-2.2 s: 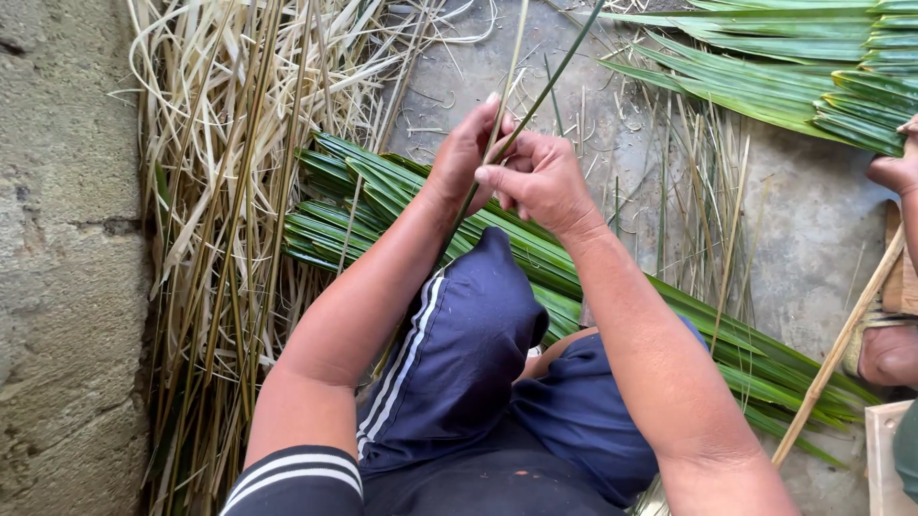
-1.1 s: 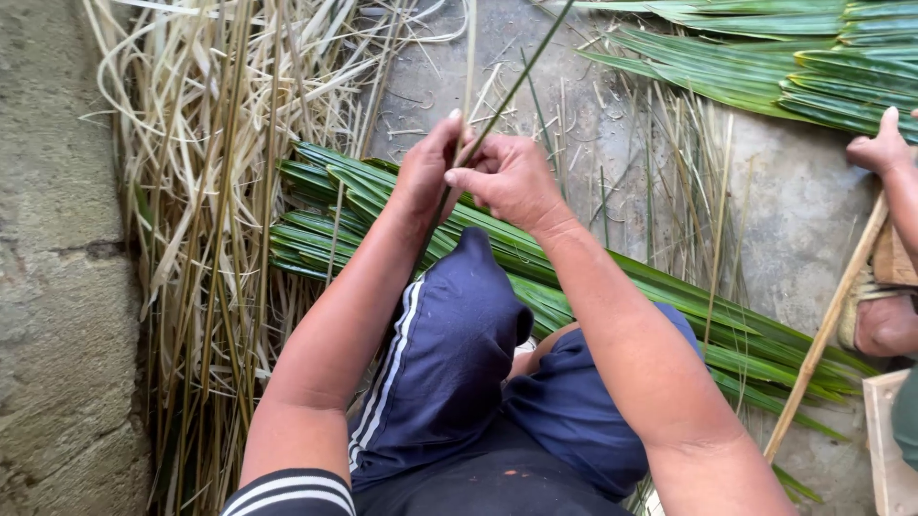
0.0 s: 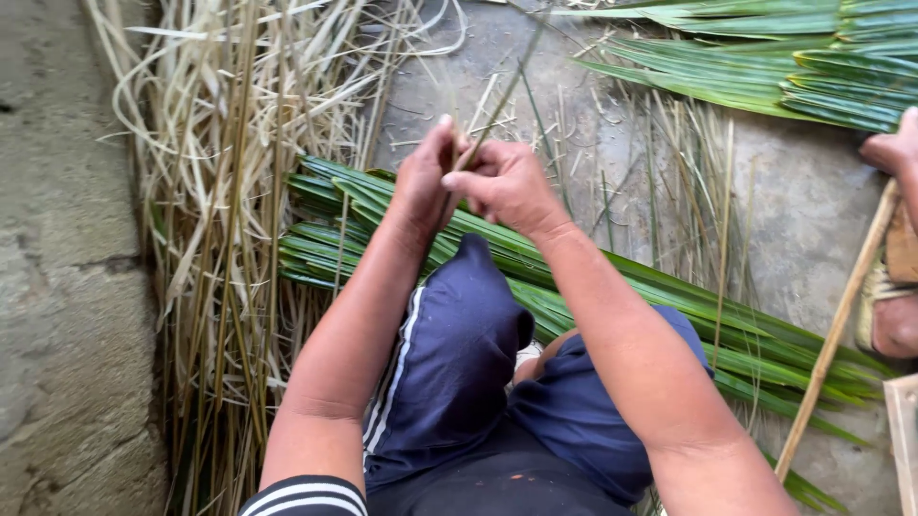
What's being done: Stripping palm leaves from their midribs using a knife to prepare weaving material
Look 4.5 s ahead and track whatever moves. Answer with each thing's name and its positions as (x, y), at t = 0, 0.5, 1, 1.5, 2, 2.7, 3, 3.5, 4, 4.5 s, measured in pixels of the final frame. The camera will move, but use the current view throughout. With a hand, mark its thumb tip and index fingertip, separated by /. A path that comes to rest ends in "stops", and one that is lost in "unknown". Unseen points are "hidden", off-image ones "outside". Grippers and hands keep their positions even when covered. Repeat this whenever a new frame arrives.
long green palm rib strip: (485, 132) (478, 135) (480, 142) (474, 150) (466, 144) (463, 142) (475, 159) (641, 135) (697, 256) (669, 422)
pale inner palm rib strip: (453, 122) (435, 108) (442, 102) (407, 139) (422, 146) (376, 161) (359, 133) (207, 201) (194, 353) (196, 358)
left hand: (422, 108)/(441, 135) (434, 122)/(445, 141) (426, 119)/(450, 144) (399, 131)/(411, 149) (425, 162)/(445, 182) (373, 172)/(397, 190) (355, 162)/(386, 172) (202, 230)/(199, 215) (218, 384)/(231, 391) (217, 413)/(189, 427)
right hand: (451, 180)/(457, 171) (446, 183)/(456, 179) (445, 186)/(449, 177) (432, 220)/(436, 205) (433, 206)/(440, 199) (433, 200)/(430, 211) (447, 199)/(444, 213) (634, 147)/(627, 156) (690, 266)/(687, 277) (661, 450)/(664, 466)

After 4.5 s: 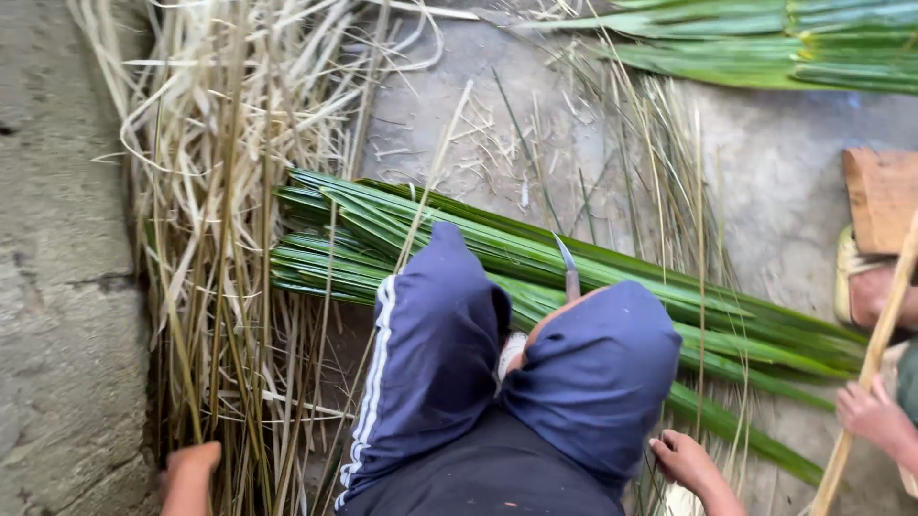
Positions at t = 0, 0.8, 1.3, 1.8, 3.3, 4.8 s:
small knife with wooden handle: (571, 269) (571, 269) (571, 269) (571, 269) (645, 319) (383, 251)
thin tan palm midrib strip: (330, 255) (330, 255) (330, 255) (330, 255) (321, 251) (301, 254)
left hand: (215, 447)/(188, 464) (287, 339)/(281, 330) (298, 335)/(285, 331) (279, 358)/(269, 353) (335, 262)/(330, 261) (343, 244)/(352, 240)

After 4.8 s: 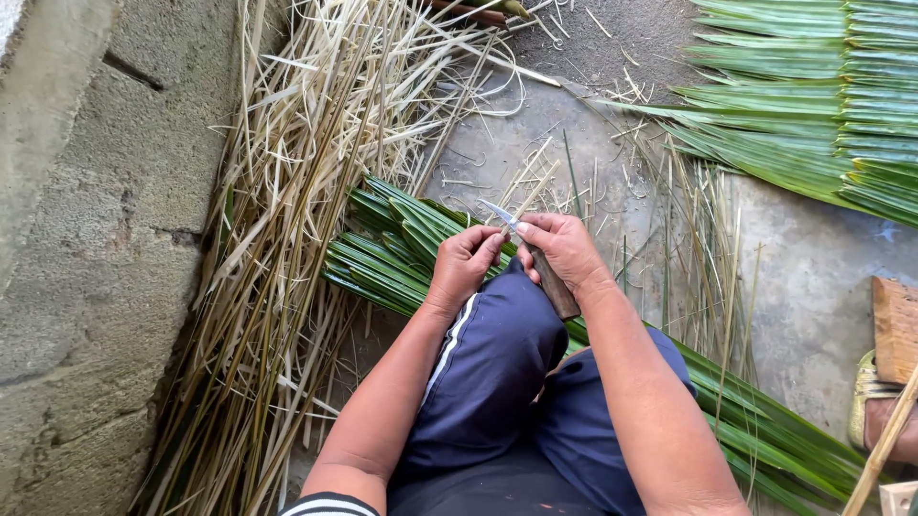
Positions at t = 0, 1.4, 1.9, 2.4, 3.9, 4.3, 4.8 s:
small knife with wooden handle: (534, 255) (564, 245) (542, 258) (533, 252) stops
thin tan palm midrib strip: (502, 238) (491, 220) (511, 224) (501, 234) (495, 251) (484, 264) (475, 272)
left hand: (499, 239)/(507, 238) (486, 232)/(493, 215) (505, 224)/(509, 214) (494, 239)/(499, 225) (485, 261)/(493, 247) (473, 274)/(482, 260) (464, 285)/(473, 270)
right hand: (522, 229)/(520, 225) (556, 218)/(549, 204) (522, 233)/(516, 206) (517, 236)/(514, 218) stops

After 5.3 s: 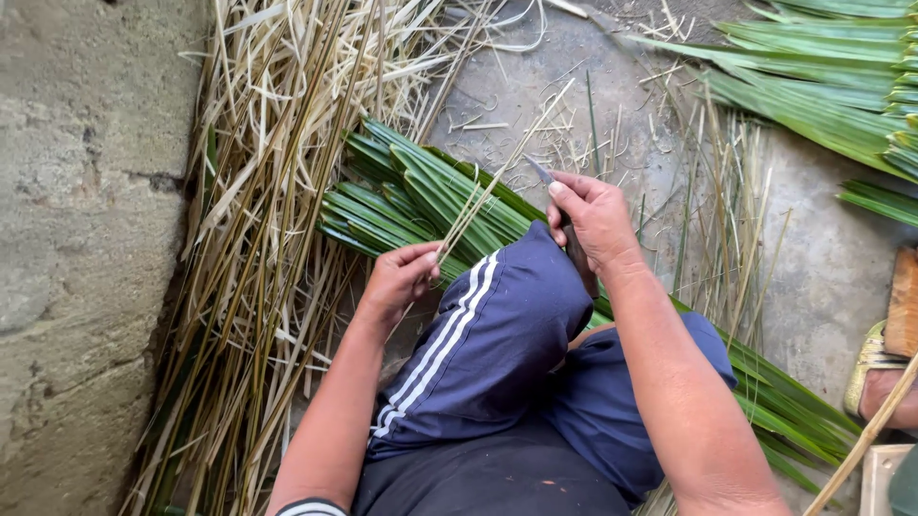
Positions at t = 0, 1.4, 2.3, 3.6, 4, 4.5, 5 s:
small knife with wooden handle: (564, 215) (543, 223) (554, 229) (551, 213) stops
thin tan palm midrib strip: (443, 252) (513, 218) (490, 247) (523, 200) (523, 197) (530, 206) (512, 227)
left hand: (435, 259)/(441, 242) (507, 228)/(508, 210) (478, 260)/(479, 242) (524, 209)/(524, 188) (521, 209)/(527, 191) (528, 218)/(529, 197) (505, 246)/(509, 224)
right hand: (554, 187)/(548, 175) (537, 207)/(530, 197) (543, 203)/(537, 194) (544, 199)/(534, 177) (545, 199)/(534, 175) (547, 202)/(534, 179) (549, 199)/(537, 193)

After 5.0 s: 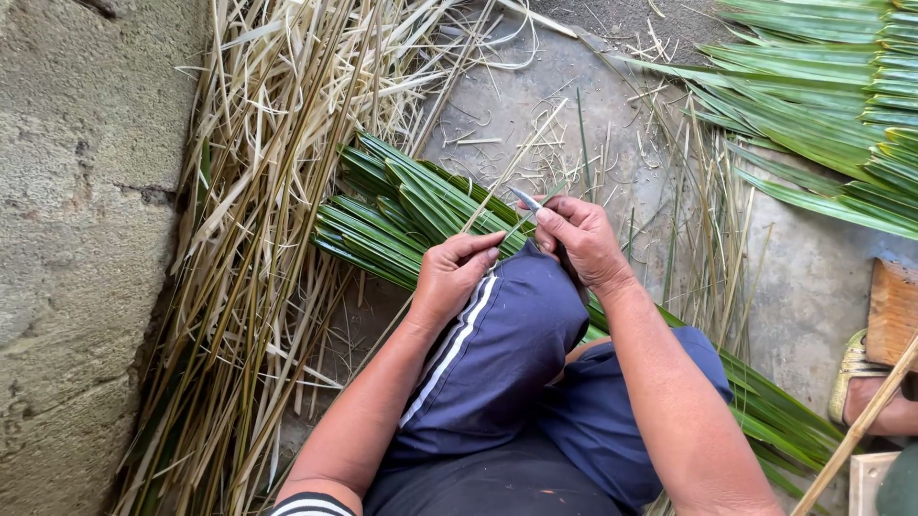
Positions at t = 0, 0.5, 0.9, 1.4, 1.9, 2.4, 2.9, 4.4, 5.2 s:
small knife with wooden handle: (549, 226) (569, 223) (545, 224) (543, 223) (550, 224) (595, 223) (545, 223) (552, 233) (552, 219)
thin tan palm midrib strip: (505, 236) (477, 262) (480, 235) (524, 214) (503, 237) (478, 255) (518, 214) (495, 211) (533, 204)
left hand: (498, 255)/(502, 233) (470, 277)/(473, 258) (476, 241)/(486, 227) (522, 222)/(526, 210) (495, 251)/(503, 235) (474, 266)/(480, 250) (513, 226)/(521, 210) (487, 227)/(493, 206) (529, 207)/(529, 205)
right hand: (542, 209)/(530, 203) (564, 197)/(552, 183) (541, 216)/(529, 203) (540, 211)/(527, 191) (543, 207)/(540, 209) (588, 181)/(576, 170) (536, 214)/(525, 200) (555, 234)/(554, 234) (543, 208)/(536, 190)

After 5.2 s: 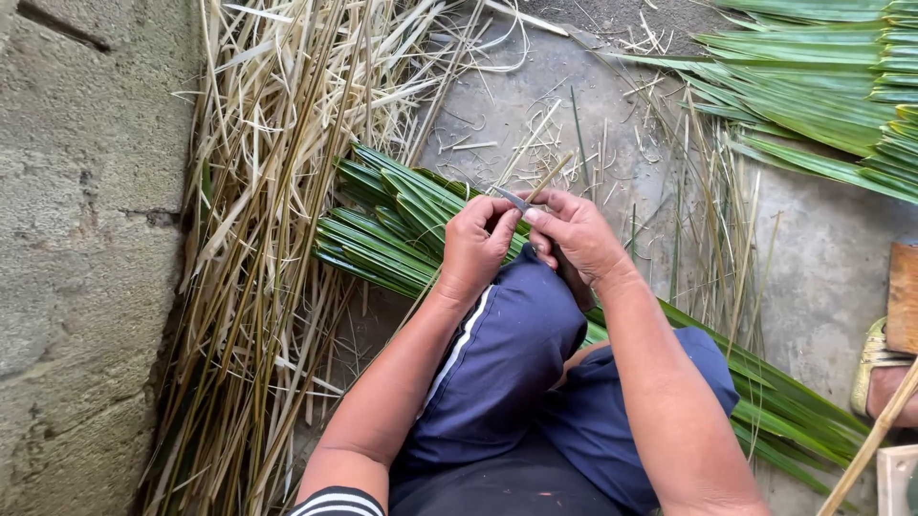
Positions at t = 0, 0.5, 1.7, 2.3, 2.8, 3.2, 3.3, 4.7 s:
small knife with wooden handle: (539, 224) (539, 228) (540, 232) (588, 225) (571, 225) (536, 231) stops
thin tan palm midrib strip: (519, 209) (515, 218) (501, 244) (464, 280) (498, 212) (509, 216) (509, 215) (513, 227)
left hand: (516, 213)/(516, 211) (512, 230)/(512, 226) (498, 253)/(498, 249) (459, 289)/(459, 284) (495, 223)/(502, 205) (498, 221)/(502, 208) (499, 222)/(504, 209) (501, 235)/(508, 221)
right hand: (529, 213)/(522, 196) (533, 220)/(529, 213) (533, 219)/(533, 217) (574, 188)/(570, 181) (572, 193)/(562, 176) (529, 216)/(518, 200) stops

